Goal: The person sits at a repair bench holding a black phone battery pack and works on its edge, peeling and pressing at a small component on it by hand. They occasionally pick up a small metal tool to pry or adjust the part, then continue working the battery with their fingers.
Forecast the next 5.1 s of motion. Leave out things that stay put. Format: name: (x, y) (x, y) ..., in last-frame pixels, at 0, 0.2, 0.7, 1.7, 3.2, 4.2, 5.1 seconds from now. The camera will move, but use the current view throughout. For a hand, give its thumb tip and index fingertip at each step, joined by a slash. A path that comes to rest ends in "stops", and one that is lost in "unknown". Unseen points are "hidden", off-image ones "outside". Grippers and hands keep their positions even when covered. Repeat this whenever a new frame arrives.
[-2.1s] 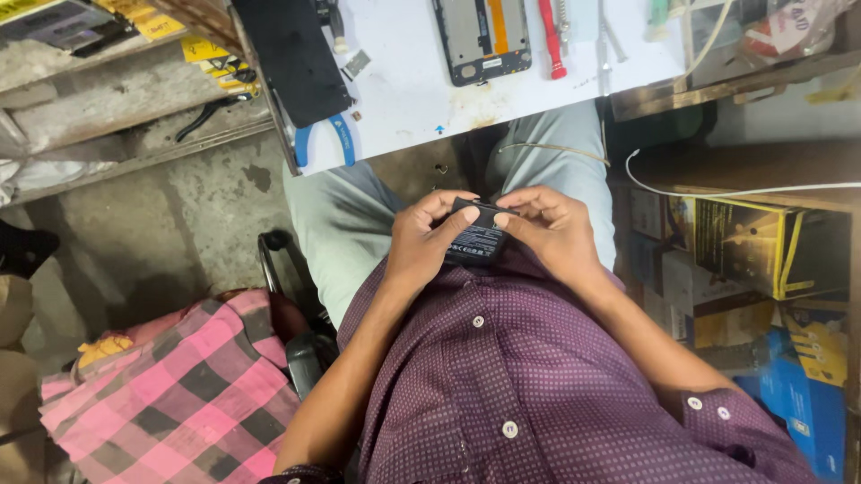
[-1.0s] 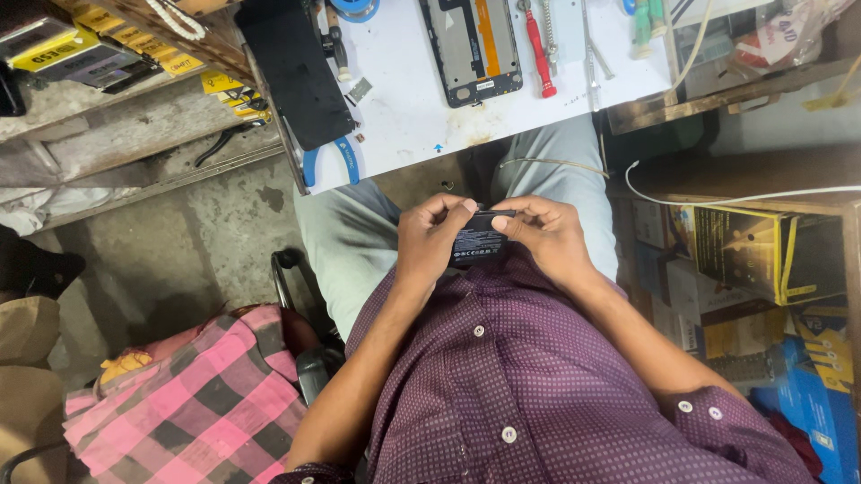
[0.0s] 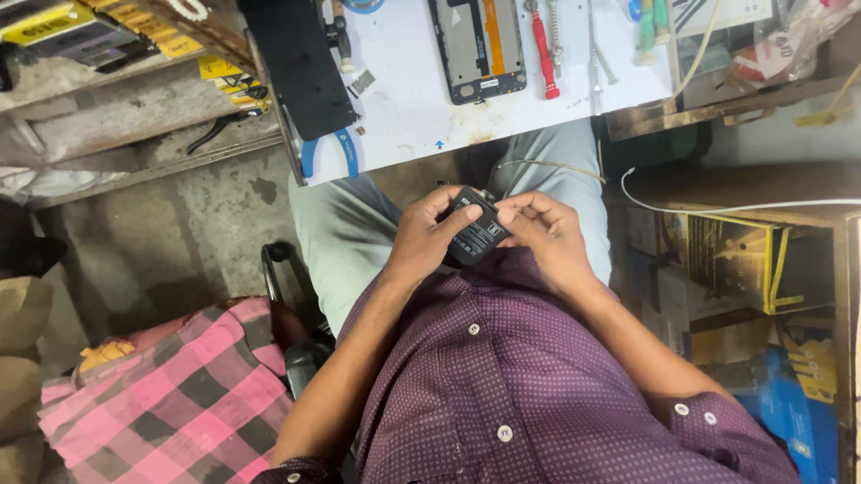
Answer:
black phone battery: (474, 226) (451, 248) (429, 258) (435, 253) (427, 209) (413, 183) (416, 188)
left hand: (478, 208)/(481, 199) (454, 237)/(458, 221) (435, 252)/(443, 232) (435, 243)/(437, 232) (424, 212)/(420, 203) (408, 190)/(405, 176) (413, 193)/(412, 178)
right hand: (508, 215)/(501, 213) (480, 230)/(474, 233) (458, 248)/(453, 248) (454, 261)/(452, 245) (439, 205)/(441, 193) (421, 187)/(421, 169) (425, 188)/(427, 174)

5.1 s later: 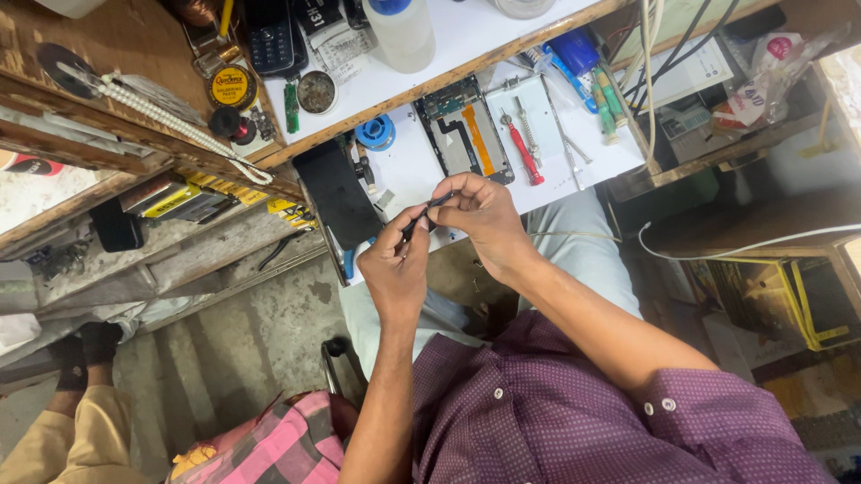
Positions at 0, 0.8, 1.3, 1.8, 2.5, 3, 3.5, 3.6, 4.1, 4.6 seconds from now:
black phone battery: (426, 216) (428, 233) (429, 232) (432, 244) (442, 272) (442, 280) (447, 272) (447, 265) (448, 245) (449, 241)
left hand: (422, 223)/(420, 205) (422, 237)/(420, 222) (423, 239)/(420, 224) (427, 249)/(423, 234) (426, 252)/(402, 226) (433, 258)/(414, 232) (437, 252)/(417, 233) (433, 249)/(421, 243) (445, 256)/(446, 249) (445, 256)/(445, 249)
right hand: (437, 215)/(438, 198) (439, 229)/(437, 213) (435, 234)/(437, 217) (439, 242)/(442, 227) (439, 255)/(432, 229) (452, 260)/(444, 243) (459, 259)/(454, 240) (461, 256)/(457, 237) (464, 260)/(463, 243) (464, 259)/(460, 247)

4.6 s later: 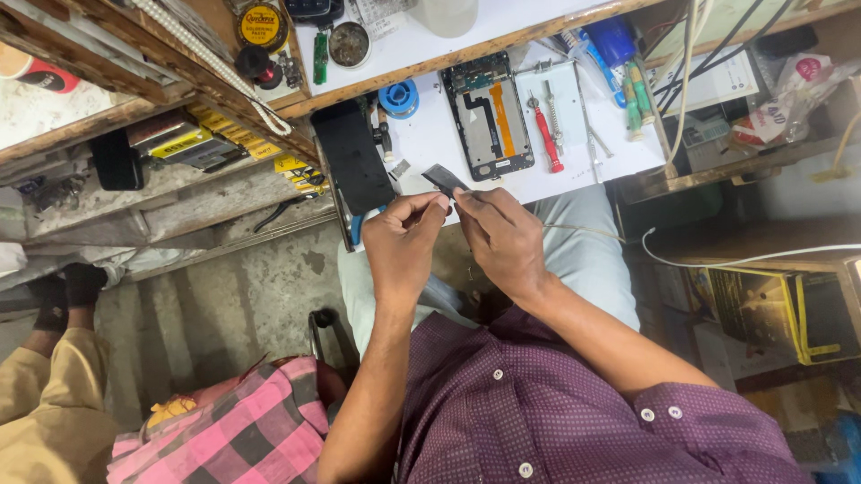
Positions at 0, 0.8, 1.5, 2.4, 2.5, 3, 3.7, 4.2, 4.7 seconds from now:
black phone battery: (448, 186) (446, 187) (440, 201) (437, 226) stops
right hand: (462, 208)/(460, 191) (459, 211)/(447, 194) (459, 213)/(450, 195) (459, 215)/(460, 200) (459, 216)/(460, 202) (458, 217)/(464, 208) (459, 217)/(461, 209) (459, 219)/(460, 204) (461, 214)/(470, 196)

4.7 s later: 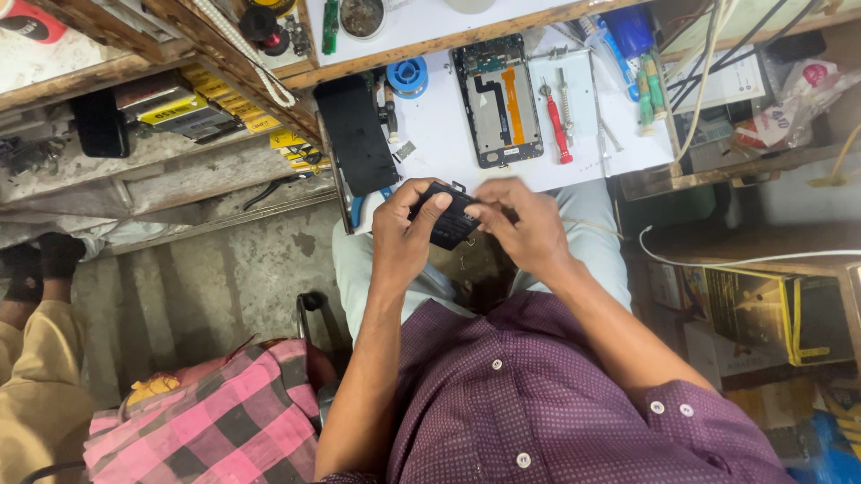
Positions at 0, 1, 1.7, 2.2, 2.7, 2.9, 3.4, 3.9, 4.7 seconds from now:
black phone battery: (448, 216) (471, 221) (475, 231) (489, 212) (483, 218) (483, 224) (482, 229) (486, 233) (465, 232)
left hand: (447, 194)/(448, 191) (462, 203)/(460, 188) (459, 205)/(451, 218) (474, 227)/(459, 239) (472, 211)/(470, 189) (472, 209)/(471, 193) (472, 216)/(472, 200) (466, 212)/(467, 200) (467, 218)/(465, 207)
right hand: (472, 208)/(483, 190) (484, 203)/(484, 181) (489, 193)/(492, 197) (508, 174)/(509, 177) (496, 197)/(493, 186) (494, 203)/(490, 189) (493, 210)/(488, 195) (494, 211)/(492, 200) (485, 213)/(485, 203)

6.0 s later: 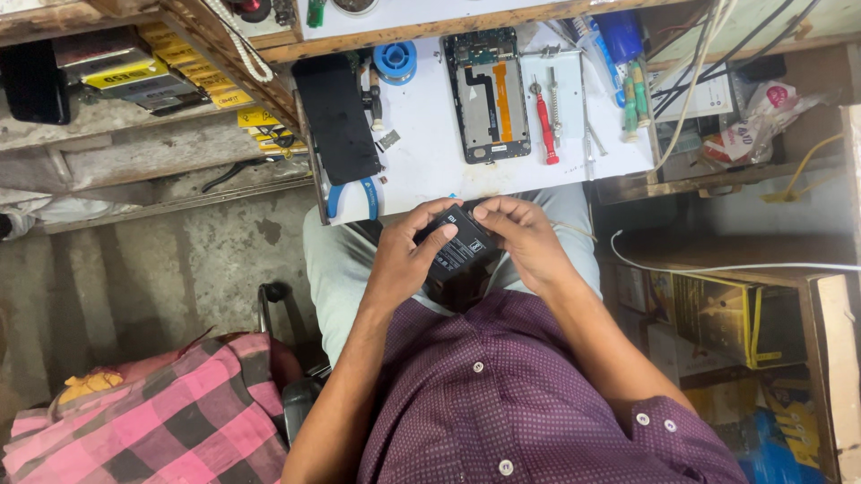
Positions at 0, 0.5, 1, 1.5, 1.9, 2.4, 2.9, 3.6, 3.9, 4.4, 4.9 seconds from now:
black phone battery: (456, 243) (455, 244) (454, 249) (455, 254) (456, 259) (459, 270) (455, 253) (457, 260) (459, 264) (462, 271) (464, 276)
left hand: (455, 228)/(457, 204) (457, 231)/(456, 205) (458, 233)/(460, 207) (457, 241)/(461, 211) (461, 247)/(466, 218) (466, 257)/(472, 230) (453, 237)/(451, 210) (452, 241)/(449, 215) (457, 246)/(453, 220) (459, 252)/(457, 226) (463, 256)/(460, 230)
right hand: (481, 211)/(474, 219) (481, 222)/(475, 222) (483, 224)/(475, 227) (485, 232)/(478, 202) (484, 240)/(479, 201) (486, 247)/(473, 212) (492, 222)/(493, 204) (488, 237)/(489, 210) (487, 239)/(492, 207) (493, 246)/(503, 210) (493, 247)/(502, 214)

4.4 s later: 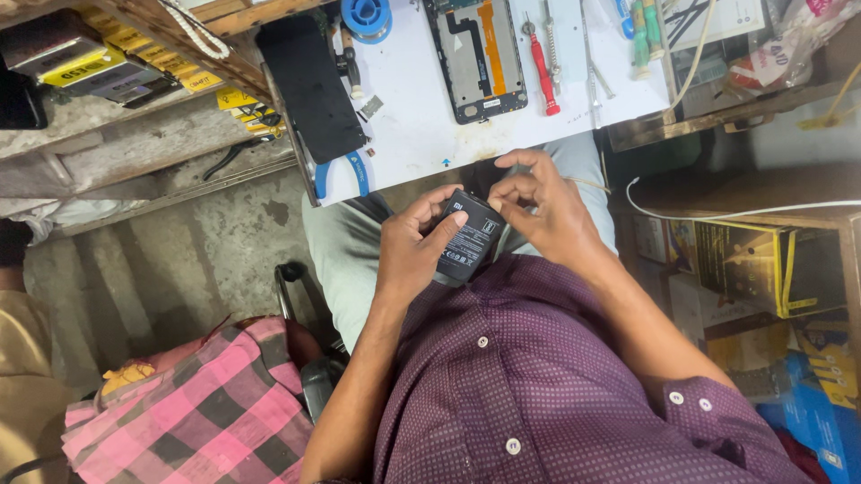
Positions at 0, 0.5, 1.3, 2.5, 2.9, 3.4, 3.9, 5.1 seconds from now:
black phone battery: (467, 235) (470, 241) (470, 247) (468, 250) (469, 252) (468, 253) (468, 246) (468, 236)
left hand: (462, 216)/(457, 188) (466, 220)/(462, 192) (470, 230)/(468, 199) (469, 234)/(472, 204) (471, 236)/(473, 208) (472, 237)/(474, 211) (470, 233)/(470, 209) (463, 224)/(460, 209)
right hand: (498, 206)/(506, 165) (499, 207)/(506, 170) (493, 216)/(501, 184) (498, 222)/(503, 180) (499, 227)/(502, 185) (499, 225)/(499, 189) (499, 220)/(502, 184) (494, 221)/(498, 194)

